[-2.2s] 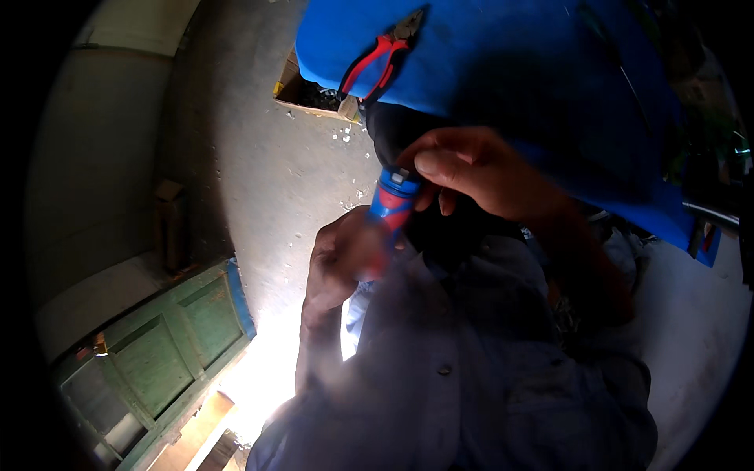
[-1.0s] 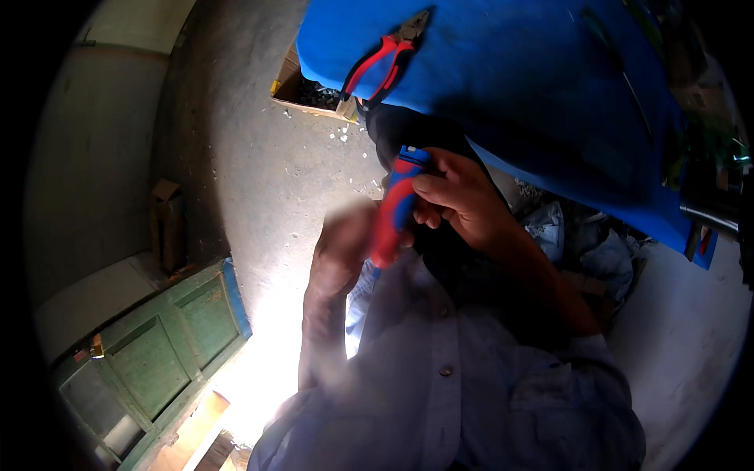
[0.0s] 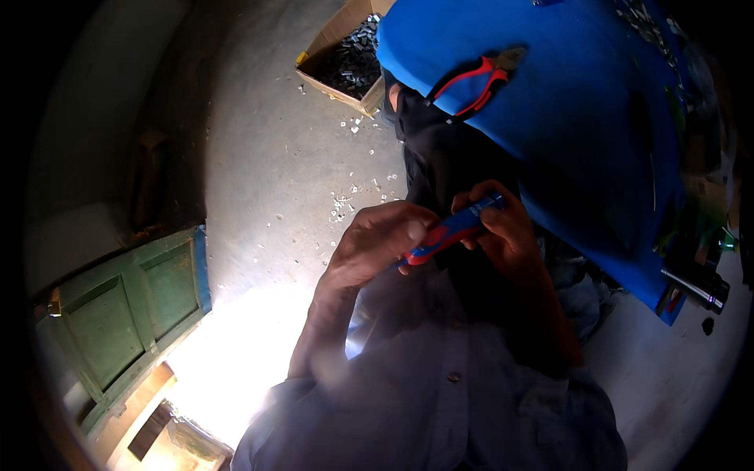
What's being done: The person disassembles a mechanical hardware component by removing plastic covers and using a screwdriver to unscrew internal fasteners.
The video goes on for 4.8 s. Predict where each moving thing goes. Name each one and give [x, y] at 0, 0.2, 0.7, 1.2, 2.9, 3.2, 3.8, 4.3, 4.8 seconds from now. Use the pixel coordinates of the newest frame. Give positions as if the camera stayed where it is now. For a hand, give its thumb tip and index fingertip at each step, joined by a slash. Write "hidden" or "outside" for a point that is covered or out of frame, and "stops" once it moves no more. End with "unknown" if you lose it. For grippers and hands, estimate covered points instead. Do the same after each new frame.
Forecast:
red and blue plastic handheld device: [449, 232] [448, 226] [439, 214] [424, 221] [424, 223] [421, 226] [426, 228] [465, 199] [575, 160]
left hand: [417, 227]/[430, 223] [375, 213]/[409, 219] [382, 216]/[384, 208] [363, 205]/[375, 198] [356, 192]/[374, 190] [367, 195]/[375, 191] [361, 186]/[384, 186] [347, 186]/[370, 189] [379, 82]/[377, 82]
right hand: [485, 213]/[471, 195] [490, 214]/[477, 196] [474, 231]/[473, 200] [450, 248]/[444, 208] [432, 254]/[429, 229] [432, 257]/[426, 234] [450, 244]/[425, 247] [502, 215]/[445, 216] [628, 179]/[603, 165]

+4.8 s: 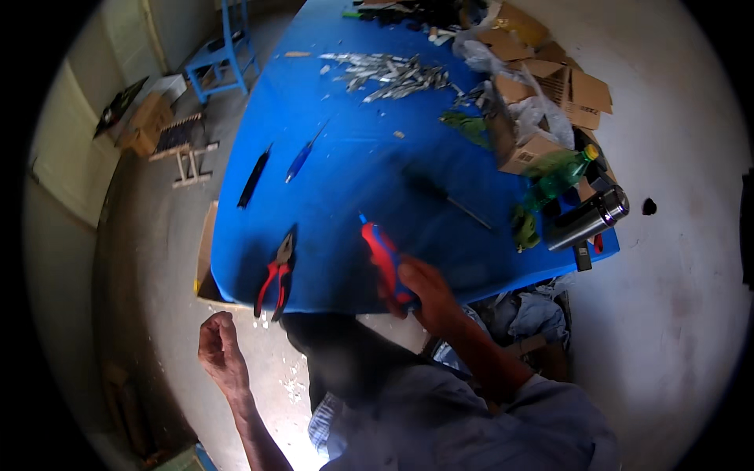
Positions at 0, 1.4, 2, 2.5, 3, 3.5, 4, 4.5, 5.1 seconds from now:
red and blue plastic handheld device: [388, 265] [461, 82] stops
slim gray inner mechanism: hidden [380, 92] [380, 92] [380, 92] [380, 92] [380, 96] [362, 134] [387, 249] [386, 254]
left hand: [225, 320]/[227, 317] [220, 254]/[219, 260] [218, 254]/[218, 260] [220, 256]/[220, 261] [223, 257]/[223, 262] [225, 261]/[224, 263] [223, 256]/[223, 260] [221, 250]/[220, 255] [222, 247]/[221, 254]
right hand: [401, 265]/[380, 271] [449, 151]/[443, 154] [455, 158]/[448, 152] [450, 160]/[444, 152] [397, 117]/[393, 109] [378, 105]/[368, 99] [369, 139]/[364, 130] [411, 280]/[404, 271] [450, 209]/[451, 191]

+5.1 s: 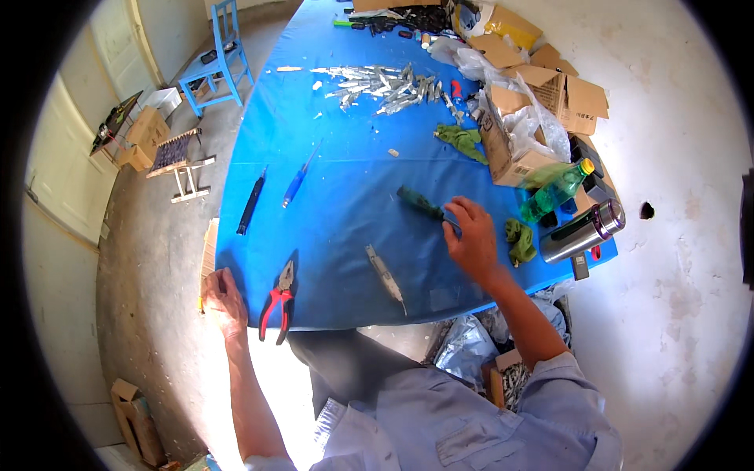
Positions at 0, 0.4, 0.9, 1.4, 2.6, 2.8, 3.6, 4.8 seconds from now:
green-handled screwdriver: [444, 218] [443, 214] [381, 337] [324, 360] [340, 377] stops
slim gray inner mechanism: [385, 277] [385, 277] [385, 277] [385, 277] [398, 320] [395, 314] [392, 319] [390, 321]
left hand: [226, 271]/[226, 277] [224, 264]/[224, 277] [350, 362]/[334, 335] [323, 389]/[315, 375] [332, 405]/[320, 387] [333, 405]/[322, 388] [324, 404]/[315, 391] [327, 399]/[322, 390]
right hand: [448, 227]/[448, 210] [440, 221]/[442, 209] [376, 350]/[365, 337] [398, 311]/[404, 292] [413, 326]/[398, 330] [407, 323]/[395, 332] [398, 333]/[395, 335] [397, 328]/[400, 337]

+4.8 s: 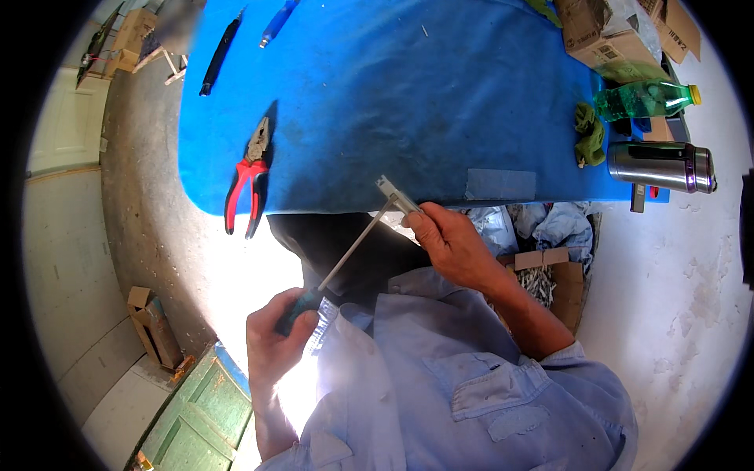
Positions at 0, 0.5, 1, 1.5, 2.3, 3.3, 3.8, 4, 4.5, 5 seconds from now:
left hand: [312, 312]/[308, 297] [311, 298]/[306, 284] [307, 298]/[318, 307] [312, 306]/[309, 298] [309, 313]/[291, 293] [322, 326]/[309, 303] [325, 332]/[314, 306] [324, 333]/[320, 308] [324, 326]/[316, 300] [317, 329]/[312, 302]
right hand: [413, 218]/[415, 227] [411, 223]/[425, 228] [409, 224]/[427, 228] [408, 217]/[421, 226] [401, 224]/[422, 226] [395, 224]/[402, 230] [394, 224]/[404, 224] [394, 223]/[405, 223] [394, 219]/[403, 241] [394, 220]/[400, 234]

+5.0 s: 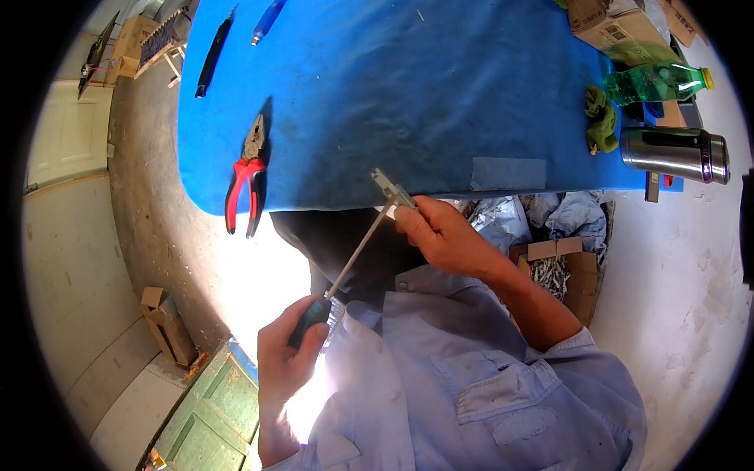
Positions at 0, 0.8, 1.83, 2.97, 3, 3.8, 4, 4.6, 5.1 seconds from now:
green-handled screwdriver: [337, 284] [328, 284] [330, 281] [327, 278] [326, 278] [332, 276] [328, 275] [330, 270] [335, 260]
left hand: [322, 327]/[316, 300] [314, 329]/[301, 299] [320, 313]/[313, 303] [318, 309]/[312, 302] [318, 309]/[311, 301] [318, 303]/[318, 301] [319, 304]/[312, 297] [317, 297]/[312, 286] [329, 280]/[321, 273]

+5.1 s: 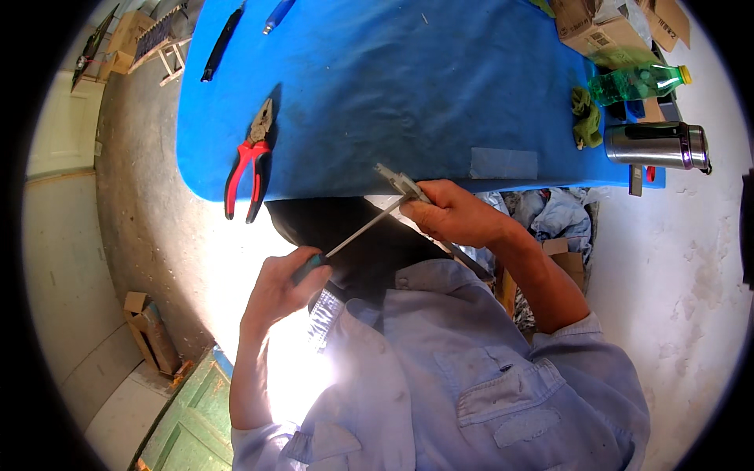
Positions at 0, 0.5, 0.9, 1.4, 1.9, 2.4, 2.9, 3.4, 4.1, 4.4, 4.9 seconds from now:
green-handled screwdriver: [333, 252] [330, 246] [329, 272] [362, 286] [364, 275] [366, 271] [366, 273] [360, 271] [361, 276] [373, 288] [379, 281]
slim gray inner mechanism: [406, 187] [405, 183] [433, 190] [455, 189] [444, 183] [440, 184] [441, 187] [438, 189] [446, 197] [448, 195] [442, 195]
left hand: [328, 271]/[319, 266] [326, 267]/[316, 264] [326, 300]/[323, 293] [359, 314]/[351, 302] [362, 313]/[350, 290] [363, 307]/[353, 288] [362, 310]/[351, 287] [355, 304]/[341, 282] [350, 310]/[345, 306] [367, 323]/[356, 309] [372, 311]/[362, 292]
right hand: [402, 209]/[411, 221] [397, 199]/[406, 217] [442, 185]/[418, 179] [460, 190]/[457, 179] [453, 188]/[453, 178] [449, 190]/[448, 179] [446, 189]/[446, 180] [439, 192]/[445, 185] [448, 198]/[451, 190] [451, 199]/[453, 189] [444, 200]/[445, 188]

